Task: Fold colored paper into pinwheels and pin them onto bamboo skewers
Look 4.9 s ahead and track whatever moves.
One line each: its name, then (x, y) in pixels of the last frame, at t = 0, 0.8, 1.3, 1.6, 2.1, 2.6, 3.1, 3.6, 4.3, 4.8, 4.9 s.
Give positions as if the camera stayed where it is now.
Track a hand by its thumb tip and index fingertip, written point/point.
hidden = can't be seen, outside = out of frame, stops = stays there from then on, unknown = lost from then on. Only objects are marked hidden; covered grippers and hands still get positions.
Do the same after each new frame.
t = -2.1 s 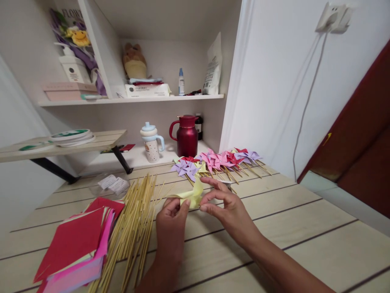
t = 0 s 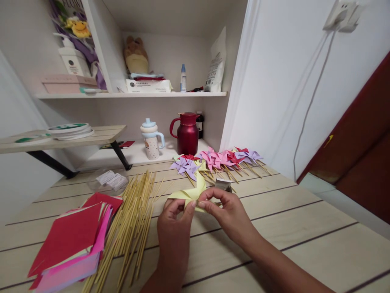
yellow paper pinwheel: (194, 194) (194, 195) (195, 194) (195, 194) (196, 195) (201, 199) (201, 199) (200, 198) (206, 193) stops
left hand: (195, 202)/(192, 206) (195, 202)/(192, 207) (194, 201)/(192, 206) (194, 202)/(192, 205) (193, 202)/(193, 205) (190, 203)/(194, 201) (192, 204)/(197, 205) (192, 200)/(187, 188) (184, 193)/(183, 188) (173, 193)/(174, 191) (172, 193)/(175, 191)
right hand: (199, 201)/(201, 205) (202, 203)/(203, 208) (200, 202)/(202, 205) (200, 201)/(207, 197) (199, 202)/(202, 178) (199, 201)/(197, 198) (199, 201)/(197, 198) (199, 199)/(197, 192) (207, 191)/(205, 183) stops

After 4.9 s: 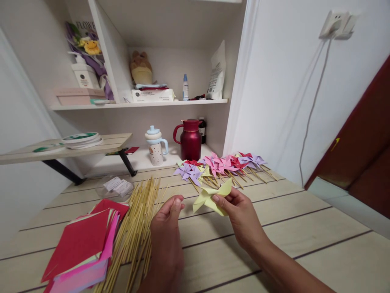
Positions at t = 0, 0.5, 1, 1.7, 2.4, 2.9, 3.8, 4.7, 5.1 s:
yellow paper pinwheel: (211, 198) (210, 202) (211, 216) (220, 232) (207, 208) (207, 204) (218, 221) (213, 224) (219, 196)
left hand: (178, 199)/(180, 197) (205, 209)/(198, 202) (201, 215)/(206, 215) (207, 241)/(213, 228) (199, 210)/(201, 211) (200, 210)/(200, 208) (202, 227)/(216, 215) (195, 221)/(211, 218) (166, 197)/(164, 186)
right hand: (213, 196)/(212, 190) (211, 201)/(209, 193) (212, 210)/(213, 210) (217, 223)/(221, 221) (208, 211)/(211, 208) (209, 211)/(208, 203) (220, 210)/(219, 215) (217, 213)/(213, 219) (217, 197)/(221, 195)

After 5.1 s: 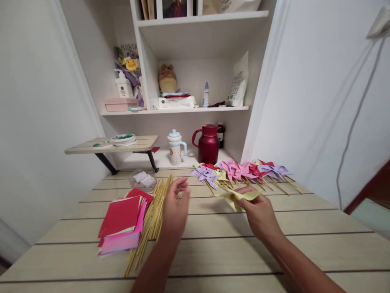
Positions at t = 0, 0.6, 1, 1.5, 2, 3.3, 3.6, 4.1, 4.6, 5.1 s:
yellow paper pinwheel: (235, 196) (221, 211) (222, 210) (220, 210) (220, 209) (233, 194) (240, 190) (234, 206) (233, 224) (235, 220)
bamboo skewer: hidden hidden hidden (160, 218) (164, 220) (206, 219) (211, 219) (205, 205) (211, 208) (215, 209)
left hand: (187, 190)/(185, 181) (153, 226)/(155, 230) (161, 231)/(161, 239) (155, 235)/(161, 234) (171, 222)/(173, 226) (212, 209)/(217, 213) (215, 213)/(218, 215) (207, 202)/(206, 204) (214, 208)/(214, 207) (221, 210)/(220, 211)
right hand: (232, 197)/(236, 196) (218, 214)/(223, 207) (221, 211)/(224, 206) (219, 212)/(221, 207) (221, 211)/(219, 203) (235, 196)/(232, 191) (242, 190)/(240, 184) (233, 205)/(236, 203) (237, 213)/(232, 215) (239, 212)/(234, 212)

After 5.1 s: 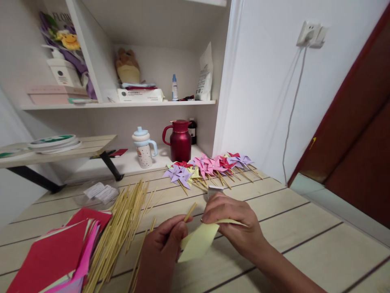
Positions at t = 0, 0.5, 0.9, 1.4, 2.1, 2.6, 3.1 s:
yellow paper pinwheel: (204, 234) (218, 230) (199, 203) (194, 235) (203, 226) (205, 228) (206, 238)
bamboo skewer: (183, 222) (178, 219) (165, 217) (172, 215) (175, 215) (175, 217) (187, 223)
left hand: (189, 223)/(189, 221) (179, 215)/(187, 216) (167, 218)/(171, 214) (175, 215)/(177, 213) (178, 215)/(182, 213) (178, 215)/(184, 214) (188, 222)/(194, 229)
right hand: (208, 221)/(202, 225) (210, 217)/(214, 218) (199, 202)/(199, 198) (203, 222)/(195, 227) (210, 216)/(203, 216) (211, 218)/(205, 218) (210, 223)/(205, 224)

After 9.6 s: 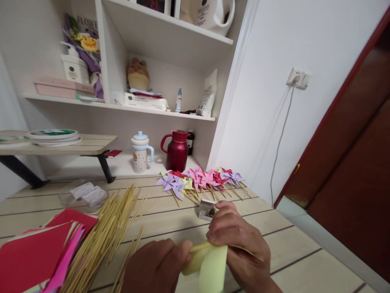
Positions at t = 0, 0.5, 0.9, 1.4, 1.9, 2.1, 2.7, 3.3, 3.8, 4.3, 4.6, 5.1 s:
yellow paper pinwheel: (213, 260) (213, 252) (209, 232) (212, 245) (200, 227) (191, 210) (160, 197) (161, 198) (168, 197) (163, 199) (162, 200) (171, 191)
bamboo skewer: hidden hidden (199, 220) (197, 233) (185, 232) (179, 226) (162, 227) (169, 228) (174, 225) (170, 232) (169, 229) (175, 222)
right hand: (215, 243)/(211, 246) (214, 232)/(212, 239) (221, 223)/(217, 228) (221, 232)/(215, 236) (205, 222)/(205, 219) (209, 215)/(216, 183) (175, 232)/(174, 221) (167, 249)/(171, 224) (172, 235)/(176, 219) (167, 243)/(171, 230) (167, 245)/(170, 231) (172, 234)/(176, 221)

